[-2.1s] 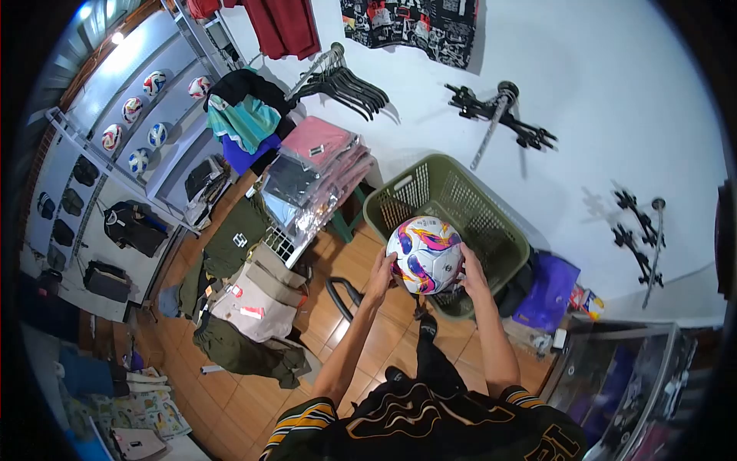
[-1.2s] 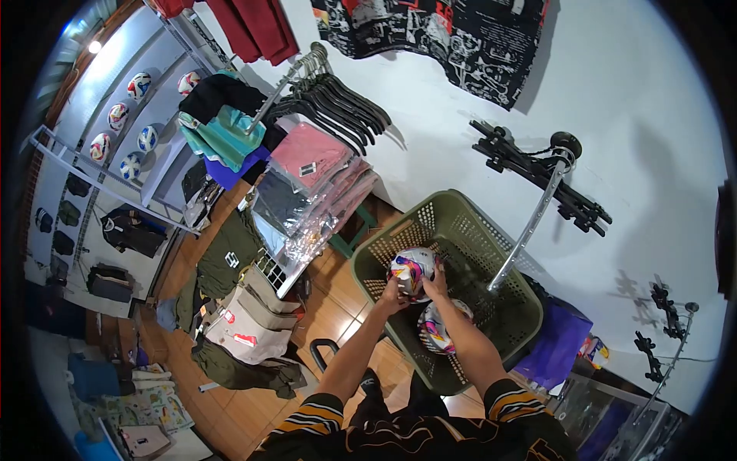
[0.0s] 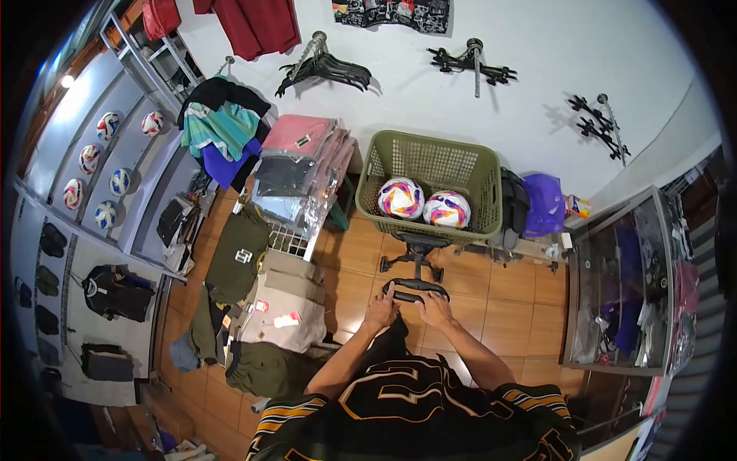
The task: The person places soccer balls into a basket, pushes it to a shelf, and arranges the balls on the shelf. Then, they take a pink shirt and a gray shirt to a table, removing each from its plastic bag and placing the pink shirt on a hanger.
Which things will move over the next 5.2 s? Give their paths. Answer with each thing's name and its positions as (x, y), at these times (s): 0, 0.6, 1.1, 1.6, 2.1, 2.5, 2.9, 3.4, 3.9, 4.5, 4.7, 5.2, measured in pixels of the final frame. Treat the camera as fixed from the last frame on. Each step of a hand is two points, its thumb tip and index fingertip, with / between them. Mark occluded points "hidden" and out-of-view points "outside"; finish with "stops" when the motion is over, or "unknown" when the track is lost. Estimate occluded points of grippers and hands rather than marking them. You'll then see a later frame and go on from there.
green basket on a wheeled trolley: (430, 188) (422, 261) (412, 338) (406, 410) outside outside outside outside outside outside outside (169, 457)
left hand: (399, 305)/(390, 281) (398, 390)/(388, 365) (380, 450)/(378, 427) outside outside outside outside outside outside outside outside outside
right hand: (418, 302)/(421, 293) (415, 382)/(420, 371) (396, 444)/(408, 435) outside outside outside outside outside outside outside outside outside

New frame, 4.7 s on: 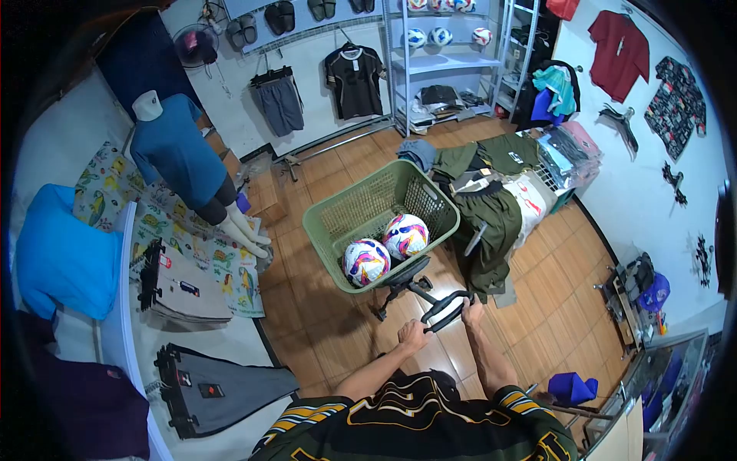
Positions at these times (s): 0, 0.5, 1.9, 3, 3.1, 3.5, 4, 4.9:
green basket on a wheeled trolley: (381, 225) (342, 170) (363, 80) (446, 62) (453, 60) (475, 56) (497, 58) (513, 61)
left hand: (431, 333)/(427, 327) (374, 265)/(372, 260) (313, 122)/(316, 120) (397, 82)/(401, 82) (406, 79)/(410, 79) (436, 72)/(438, 73) (459, 69)/(460, 70) (483, 64)/(481, 66)
right hand: (464, 297)/(476, 292) (404, 246)/(414, 234) (328, 126)/(335, 129) (407, 88)/(411, 92) (416, 86)/(421, 89) (448, 81)/(453, 84) (470, 78)/(473, 81) (496, 70)/(500, 74)

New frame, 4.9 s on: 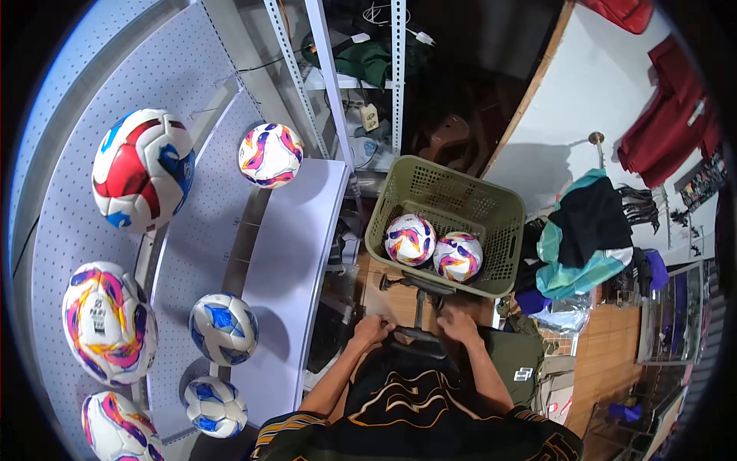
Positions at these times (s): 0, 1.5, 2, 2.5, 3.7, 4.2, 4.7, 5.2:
white soccer ball with pink and purple swirls: (410, 240) (391, 190) (240, 233) stops
white soccer ball with pink and purple swirls: (457, 256) (457, 256) (457, 256) (457, 256) (452, 275) (397, 166) (224, 54) (218, 64)
left hand: (393, 326)/(387, 320) (376, 203)/(357, 204) (226, 249)/(214, 262) (230, 248)/(215, 264) (449, 250)/(434, 253) (389, 172)/(353, 157) (222, 70)/(169, 87) (229, 82)/(176, 87)
right hand: (440, 320)/(447, 308) (420, 177)/(423, 168) (251, 209)/(257, 193) (244, 219)/(254, 205) (477, 243)/(468, 254) (436, 152)/(432, 137) (252, 24)/(255, 26) (226, 50)/(252, 35)

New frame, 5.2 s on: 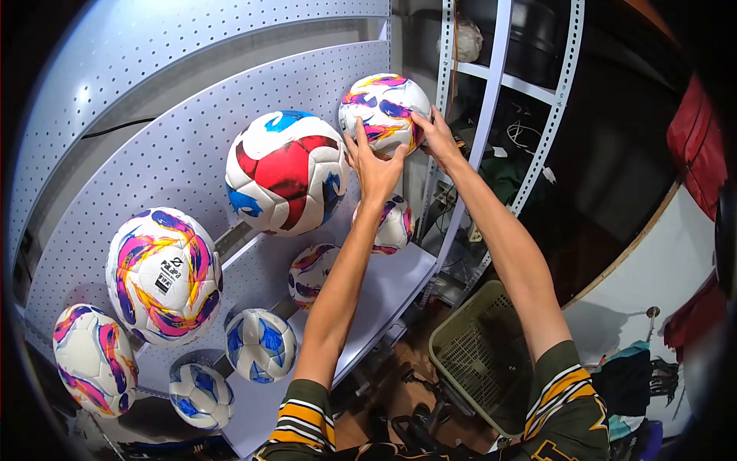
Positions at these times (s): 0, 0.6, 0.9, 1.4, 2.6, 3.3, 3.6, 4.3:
green basket on a wheeled trolley: (488, 355) (499, 357) (493, 361) (474, 391) outside outside outside outside
left hand: (406, 148)/(356, 118) (403, 442)/(412, 427) (400, 454)/(404, 442) outside outside outside unknown
right hand: (412, 113)/(431, 110) (426, 444)/(438, 433) (426, 459)/(437, 452) outside outside unknown

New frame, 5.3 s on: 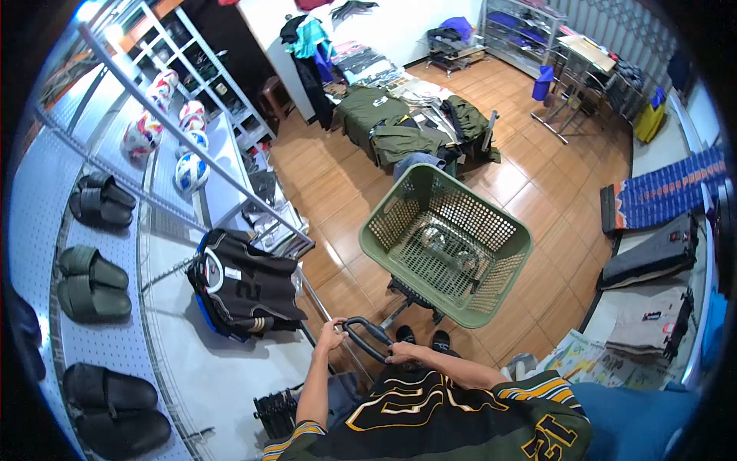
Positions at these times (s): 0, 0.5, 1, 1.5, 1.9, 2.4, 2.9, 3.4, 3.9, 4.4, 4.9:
green basket on a wheeled trolley: (446, 244) (497, 217) (541, 177) (563, 146) (571, 124) (562, 97) (541, 74) (514, 58) (478, 48) (452, 41) (431, 37)
left hand: (347, 335)/(346, 321) (396, 265)/(397, 253) (481, 210)/(480, 200) (531, 170)/(527, 164) (555, 146)/(553, 142) (569, 121)/(566, 119) (569, 99)/(566, 98) (554, 76)/(552, 76) (535, 57)/(531, 57) (513, 47)/(505, 45) (476, 37)/(466, 33)
right hand: (385, 362)/(390, 354) (424, 300)/(430, 293) (509, 241)/(508, 238) (553, 198)/(552, 193) (575, 166)/(578, 166) (586, 135)/(590, 138) (582, 108)/(584, 109) (564, 84)/(565, 83) (537, 60)/(536, 58) (511, 44)/(509, 43) (482, 38)/(483, 37)

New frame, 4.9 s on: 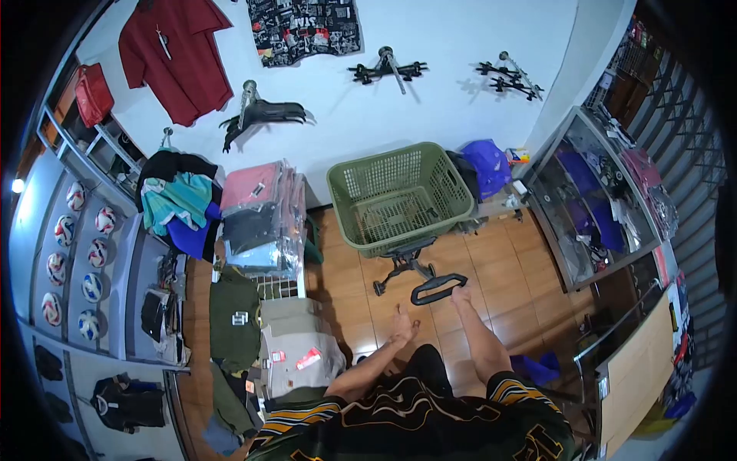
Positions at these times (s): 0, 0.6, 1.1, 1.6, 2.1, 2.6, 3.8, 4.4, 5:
green basket on a wheeled trolley: (400, 198) (387, 162) stops
pink shirt in a plastic bag: (251, 186) (251, 186) (251, 186) (251, 186) (251, 186) (251, 186) (247, 185) (258, 176) (391, 209)
left hand: (416, 316)/(401, 296) (396, 238)/(394, 232) (394, 232)/(391, 225) (394, 228)/(386, 218) (341, 253)/(330, 251) (281, 231)/(280, 233) (247, 193)/(251, 198) (244, 170)/(251, 170) (375, 183)/(376, 184)
right hand: (456, 288)/(469, 278) (428, 232)/(442, 222) (424, 225)/(438, 219) (423, 214)/(441, 209) (377, 239)/(381, 230) (319, 222)/(324, 220) (310, 223)/(321, 223) (318, 217)/(327, 216) (417, 220)/(417, 221)

